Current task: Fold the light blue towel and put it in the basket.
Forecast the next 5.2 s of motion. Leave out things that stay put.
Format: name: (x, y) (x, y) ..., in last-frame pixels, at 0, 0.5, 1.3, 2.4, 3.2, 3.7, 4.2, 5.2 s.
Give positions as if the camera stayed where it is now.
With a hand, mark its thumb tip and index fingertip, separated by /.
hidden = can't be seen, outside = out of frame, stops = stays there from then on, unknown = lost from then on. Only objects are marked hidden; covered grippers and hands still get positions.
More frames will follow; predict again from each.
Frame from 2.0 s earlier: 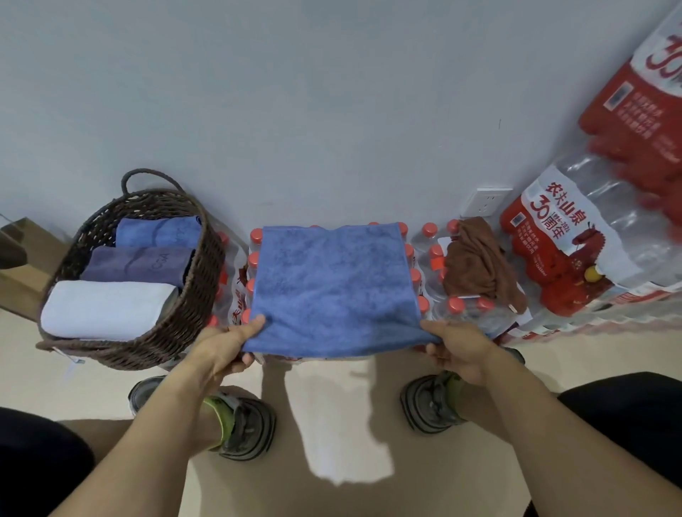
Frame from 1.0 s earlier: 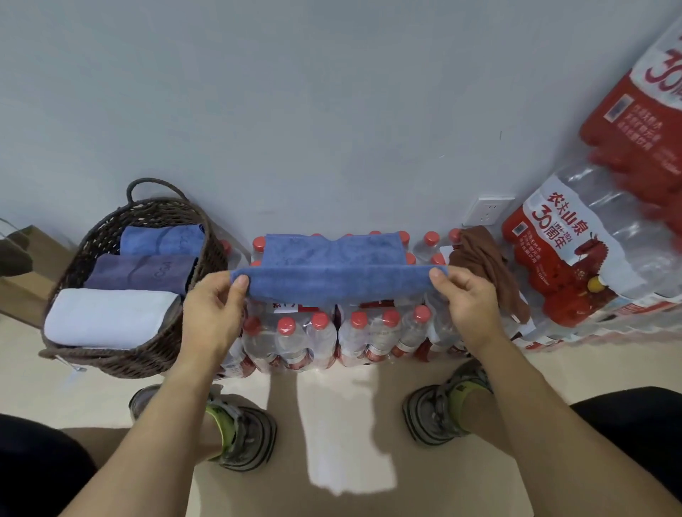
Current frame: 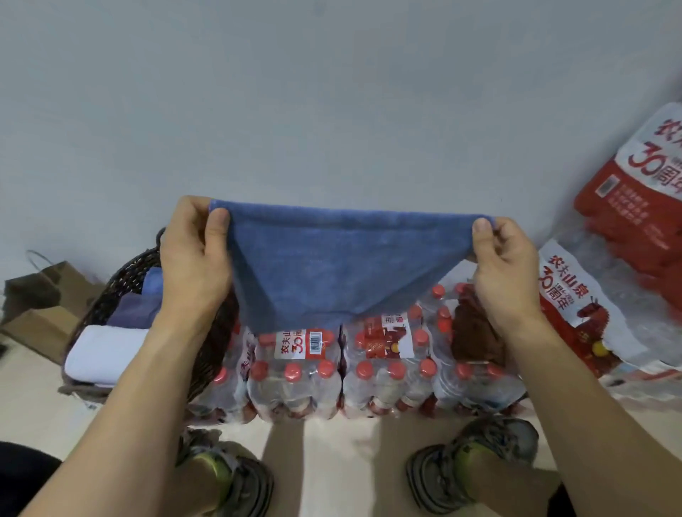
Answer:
light blue towel: (339, 264) (347, 348) (344, 343) (339, 338) (344, 339) (348, 340) (351, 343) (349, 357)
left hand: (216, 206)/(222, 213) (258, 339)/(259, 348) (265, 307)/(264, 317) (265, 359)/(256, 370) (333, 334)/(322, 301) (339, 348)/(323, 316) (347, 361)/(323, 322) (359, 294)/(370, 312)
right hand: (480, 217)/(464, 226) (450, 358)/(438, 368) (414, 304)/(413, 318) (413, 354)/(421, 364) (370, 359)/(372, 315) (391, 337)/(431, 326) (397, 343)/(408, 337) (342, 323)/(334, 310)

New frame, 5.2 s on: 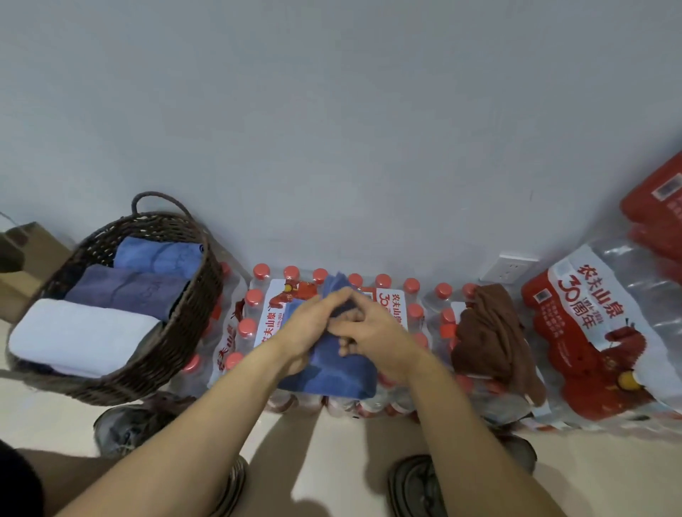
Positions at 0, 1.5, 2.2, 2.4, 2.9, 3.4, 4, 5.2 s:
light blue towel: (332, 362) (319, 314) (386, 350) (387, 354) (384, 342) (379, 345) (377, 347) (384, 363)
left hand: (352, 291)/(362, 312) (314, 310)/(319, 293) (351, 339)/(355, 317) (368, 376)/(369, 353) (359, 359)/(361, 350) (351, 323)/(345, 319) (351, 319)/(342, 324) (383, 364)/(358, 353)
right hand: (329, 323)/(322, 306) (332, 322)/(334, 272) (429, 321)/(438, 315) (394, 348)/(394, 334) (399, 395)/(399, 357) (406, 346)/(405, 338) (404, 329)/(414, 341) (407, 342)/(417, 357)

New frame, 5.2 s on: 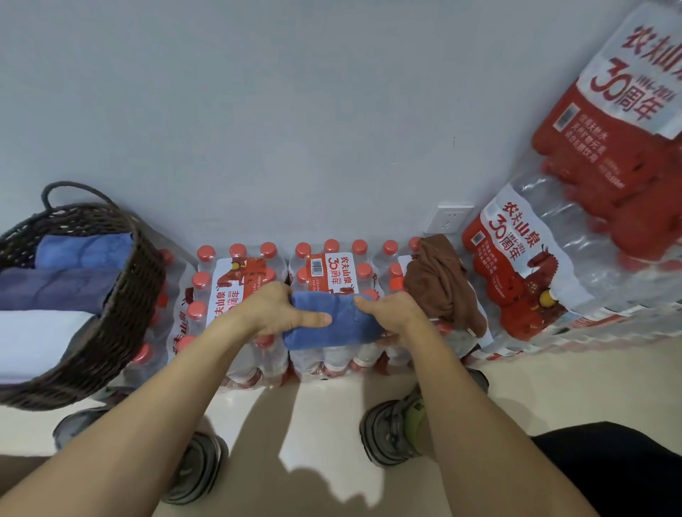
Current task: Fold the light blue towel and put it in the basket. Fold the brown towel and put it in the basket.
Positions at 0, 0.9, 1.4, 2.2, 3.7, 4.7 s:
light blue towel: (336, 321) (166, 234) (129, 247) (130, 258) (75, 249) (75, 249)
brown towel: (442, 284) (442, 284) (442, 284) hidden (439, 277) (289, 269)
left hand: (330, 321)/(308, 315) (74, 203)/(82, 197) (45, 229)/(28, 227) (69, 262)/(62, 218) (438, 307)/(436, 273) (256, 220)/(255, 225)
right hand: (356, 299)/(369, 312) (132, 228)/(154, 241) (84, 226)/(109, 209) (80, 257)/(93, 242) (438, 302)/(444, 273) (287, 234)/(302, 222)

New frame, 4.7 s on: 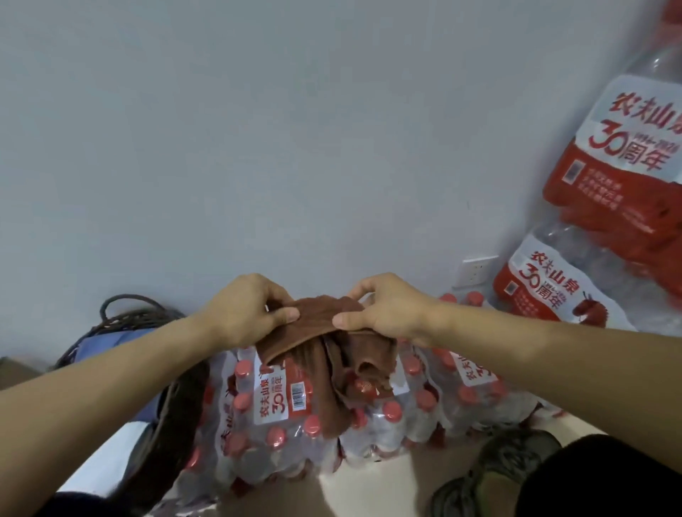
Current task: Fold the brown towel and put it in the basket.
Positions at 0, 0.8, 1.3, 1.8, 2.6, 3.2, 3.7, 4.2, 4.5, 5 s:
brown towel: (330, 350) (306, 339) (320, 339) (292, 339) (312, 373) (317, 381) (314, 372) (306, 374) (310, 375) (315, 377)
left hand: (297, 310)/(297, 315) (282, 288)/(289, 286) (287, 285)/(286, 279) (279, 254)/(277, 270) (230, 343)/(226, 351) (244, 335)/(233, 342) (272, 414)/(245, 425) (208, 372)/(222, 379) (222, 342)/(224, 347) (284, 411)/(275, 433)
right hand: (329, 322)/(340, 306) (295, 288)/(289, 270) (299, 256)/(294, 265) (286, 333)/(277, 309) (385, 338)/(374, 338) (375, 307)/(381, 318) (350, 420)/(370, 426) (363, 367)/(364, 360) (381, 335)/(388, 333) (331, 400)/(335, 400)

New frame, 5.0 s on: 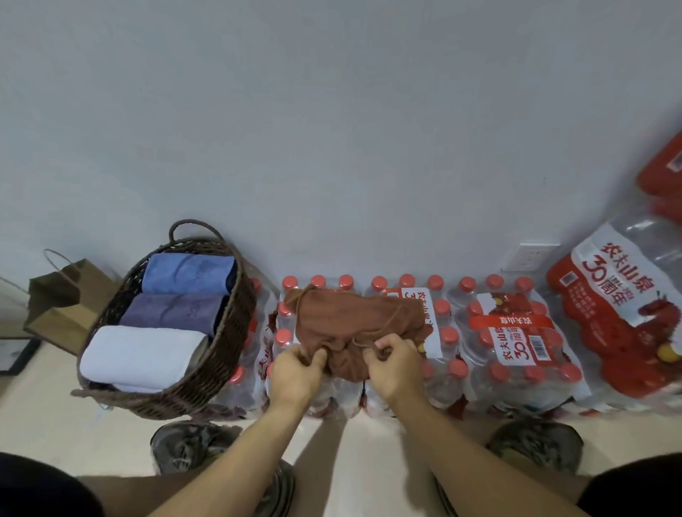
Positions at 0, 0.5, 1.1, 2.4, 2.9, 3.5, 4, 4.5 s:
brown towel: (352, 328) (365, 334) (351, 354) (350, 352) (355, 357) (351, 346) (358, 344) (357, 349)
left hand: (323, 351)/(313, 367) (274, 287)/(282, 300) (298, 342)/(288, 359) (295, 286)/(293, 293) (304, 282)/(296, 277) (288, 262)/(287, 269) (297, 265)/(291, 271) (288, 307)/(282, 315)
right hand: (367, 350)/(371, 350) (424, 285)/(418, 307) (405, 346)/(422, 363) (420, 369)/(435, 354) (377, 299)/(393, 289) (379, 293)/(385, 292) (439, 282)/(442, 292) (396, 302)/(407, 302)

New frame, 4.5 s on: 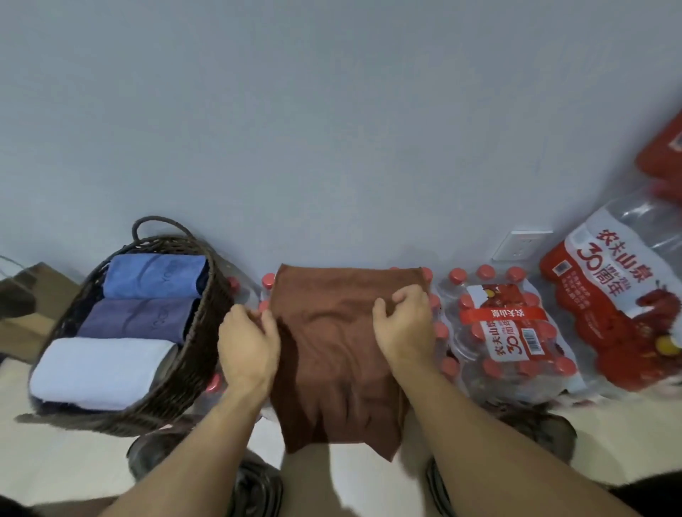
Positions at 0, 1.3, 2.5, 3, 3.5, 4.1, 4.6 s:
brown towel: (341, 352) (359, 357) (353, 339) (355, 377) (353, 350) (355, 359) (351, 336)
left hand: (265, 309)/(259, 318) (300, 368)/(296, 370) (293, 345)/(292, 350) (335, 343)/(329, 334) (273, 287)/(271, 316) (267, 292)/(275, 308) (283, 260)/(287, 268)
right hand: (382, 300)/(394, 299) (301, 394)/(319, 379) (312, 388)/(321, 373) (306, 344)/(322, 331) (395, 385)/(391, 386) (445, 329)/(428, 332) (432, 273)/(427, 281)

